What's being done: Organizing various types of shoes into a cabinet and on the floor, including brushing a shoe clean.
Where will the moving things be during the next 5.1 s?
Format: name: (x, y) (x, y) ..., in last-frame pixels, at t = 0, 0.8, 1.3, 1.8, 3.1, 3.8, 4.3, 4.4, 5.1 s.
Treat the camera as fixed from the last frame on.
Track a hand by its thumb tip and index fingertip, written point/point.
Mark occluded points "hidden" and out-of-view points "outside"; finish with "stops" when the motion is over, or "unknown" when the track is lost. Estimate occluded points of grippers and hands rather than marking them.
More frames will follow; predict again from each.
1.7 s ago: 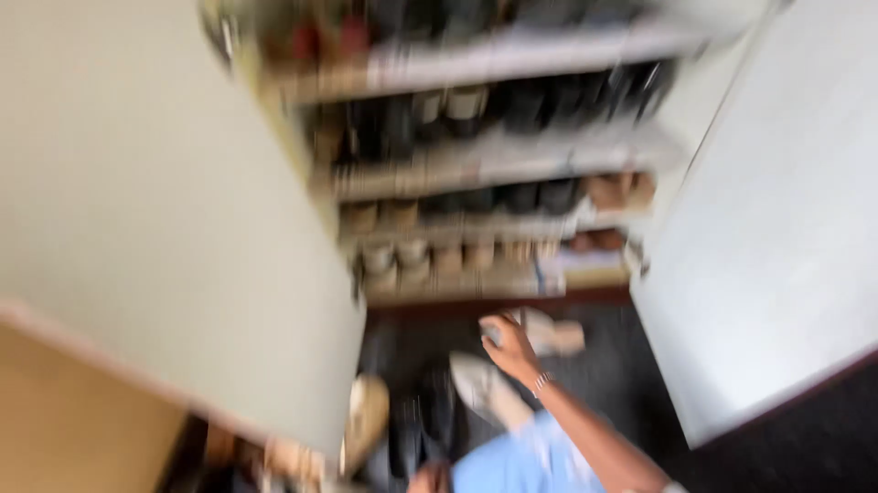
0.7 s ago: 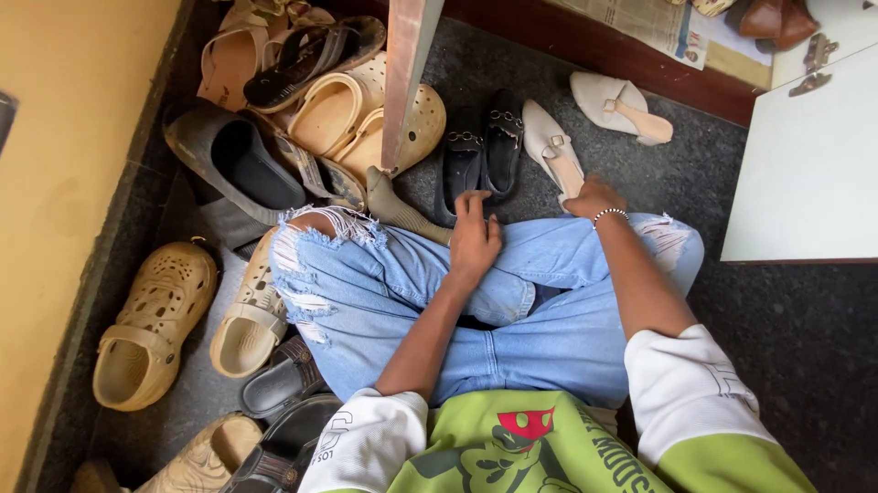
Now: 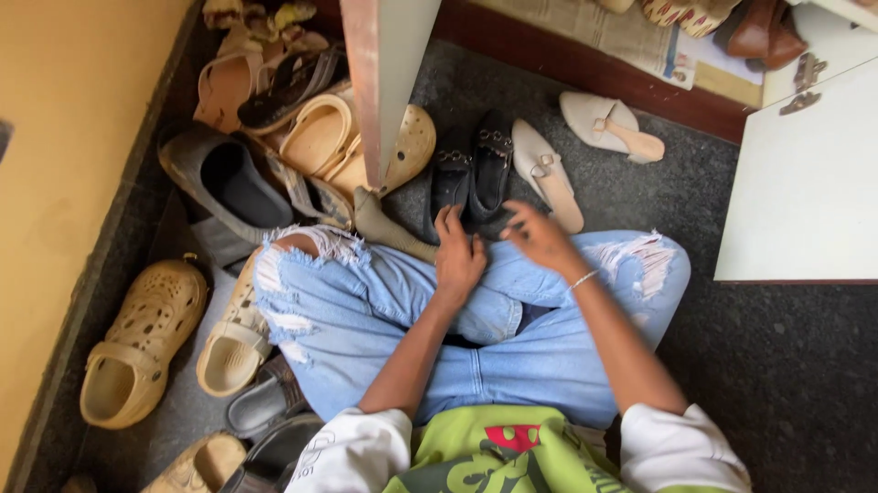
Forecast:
black loafer with chain: (490, 167) (484, 181) (491, 165) (447, 159) (552, 164) (565, 173) (557, 177) (553, 177) (549, 182)
left hand: (475, 235)/(456, 203) (467, 241)/(455, 208) (469, 236)/(455, 207) (472, 222)/(451, 200) (487, 232)/(471, 203) (498, 235)/(482, 213) stops
right hand: (505, 235)/(507, 204) (474, 233)/(488, 223) (477, 225)/(494, 229) (479, 240)/(478, 227) (555, 154)/(588, 122) (592, 158)/(616, 131) (600, 159)/(616, 133) (585, 161)/(599, 134) (587, 159)/(602, 136)

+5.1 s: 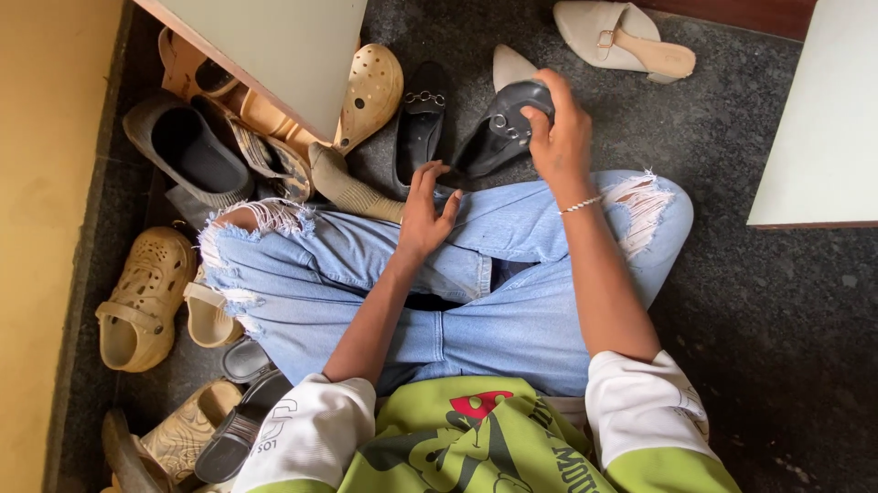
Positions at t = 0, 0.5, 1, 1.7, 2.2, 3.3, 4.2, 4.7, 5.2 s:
black loafer with chain: (499, 130) (512, 107) (508, 109) (510, 123) (509, 100) (520, 105) (511, 116) (517, 124) (515, 124)
right hand: (536, 99)/(556, 68) (553, 96)/(576, 67) (542, 103)/(555, 77) (519, 99)/(547, 68) (522, 103)/(543, 75) (540, 93)/(567, 77) (532, 89)/(566, 86) (553, 89)/(576, 96) (555, 89)/(575, 90)

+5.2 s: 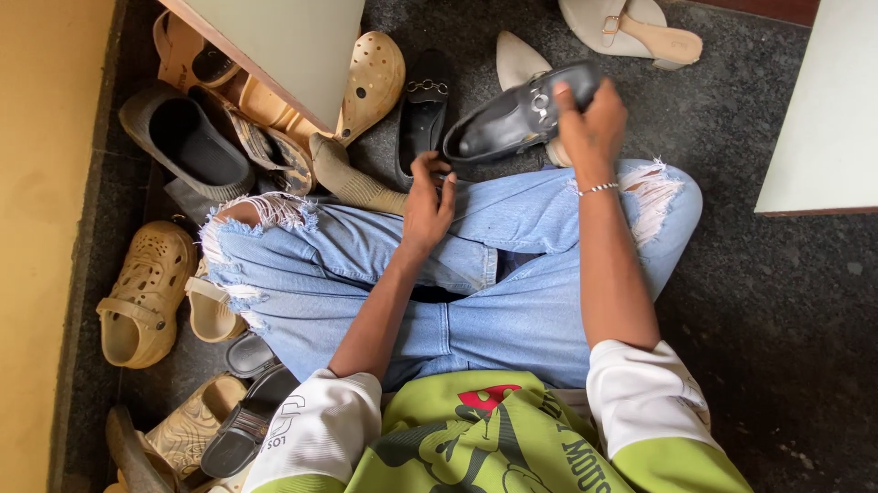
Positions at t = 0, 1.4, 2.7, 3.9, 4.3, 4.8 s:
black loafer with chain: (519, 116) (546, 107) (509, 131) (529, 72) (540, 97) (535, 131)
left hand: (452, 177)/(438, 155) (448, 172)/(435, 176) (453, 179)/(450, 172) (458, 188)/(459, 180) (458, 184)/(457, 180) (490, 185)/(441, 132)
right hand: (561, 80)/(581, 82) (581, 85)/(605, 82) (510, 109)/(529, 85) (539, 134)/(515, 108) (575, 77)/(602, 53) (612, 62)/(588, 67)

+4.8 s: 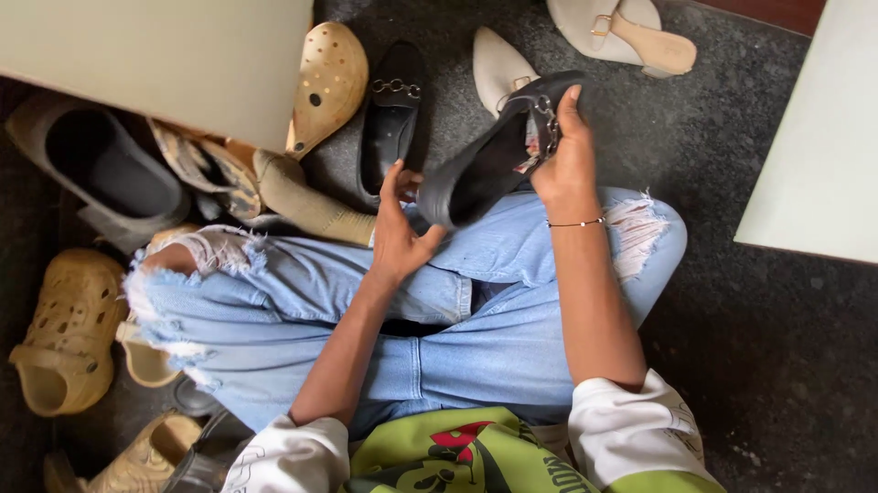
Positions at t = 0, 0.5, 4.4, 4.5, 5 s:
black loafer with chain: (499, 153) (471, 170) (502, 125) (496, 137) (467, 221)
left hand: (451, 218)/(396, 159) (452, 242)/(427, 194) (470, 247)/(455, 214) (470, 249)/(450, 218) (448, 283)/(426, 244)
right hand: (578, 84)/(554, 87) (517, 99)/(506, 79) (549, 89)/(536, 64) (529, 107)/(516, 81) (489, 176)/(475, 161)

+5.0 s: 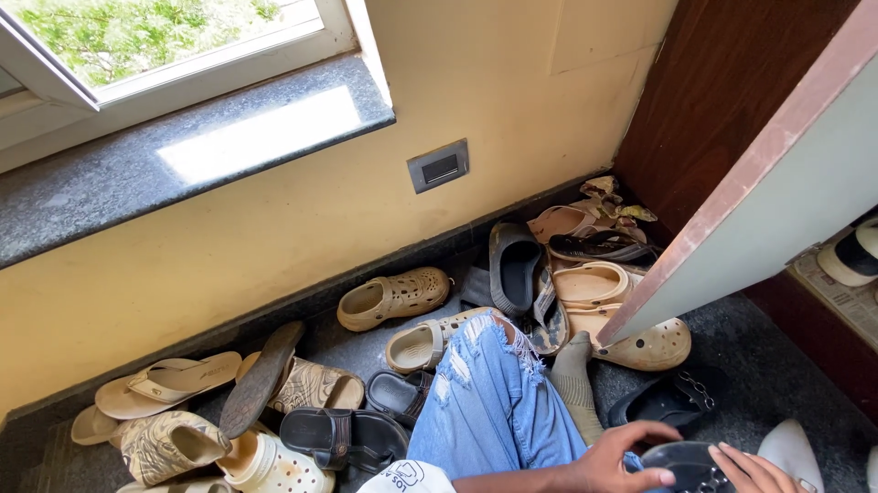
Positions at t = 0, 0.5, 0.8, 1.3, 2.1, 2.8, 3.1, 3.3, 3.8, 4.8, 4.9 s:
black loafer with chain: (689, 470) (678, 461) (677, 462) (678, 463) (674, 453) (684, 466) (686, 469) (684, 467) stops
left hand: (663, 481)/(666, 443) (656, 441)/(659, 431) (654, 443)/(658, 434) (657, 443)/(662, 434) (652, 435)/(648, 426) (662, 451)/(654, 431) (664, 456)/(656, 434) (661, 450)/(655, 431) (661, 451)/(654, 432) (661, 449)/(655, 433) (657, 444)/(653, 433)
right hand: (723, 468)/(721, 446) (703, 464)/(706, 467) (694, 458)/(691, 445) (686, 465)/(680, 452) (722, 472)/(684, 442) (741, 472)/(725, 461) (716, 468)/(719, 462) (714, 480)/(715, 464) (702, 464)/(689, 460) (690, 482)/(679, 465) (687, 487)/(679, 464)

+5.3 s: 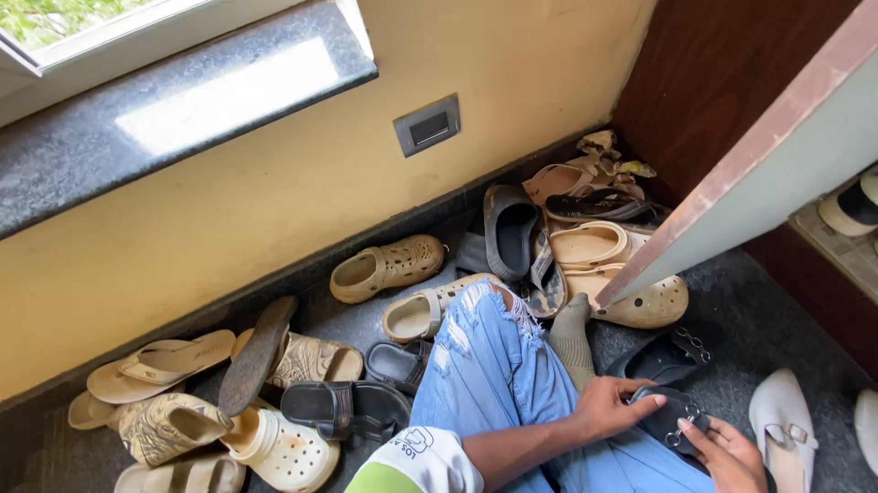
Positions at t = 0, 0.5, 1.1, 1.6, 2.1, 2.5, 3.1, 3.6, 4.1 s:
black loafer with chain: (678, 422) (680, 423) (679, 421) (678, 424) (675, 420) (677, 422) (687, 430) (711, 438) (691, 430)
left hand: (660, 401)/(652, 389) (665, 406)/(657, 392) (665, 404)/(658, 389) (665, 410)/(659, 390) (662, 404)/(655, 387) (664, 405)/(655, 388) (672, 433)/(677, 399) (693, 440)/(692, 405) (647, 392)/(650, 383)
right hand: (688, 427)/(689, 419) (689, 426)/(680, 419) (696, 426)/(681, 417) (698, 414)/(680, 412) (695, 418)/(677, 410) (693, 417)/(677, 411) (708, 412)/(690, 416) (760, 430)/(728, 439) (757, 479)/(807, 474)

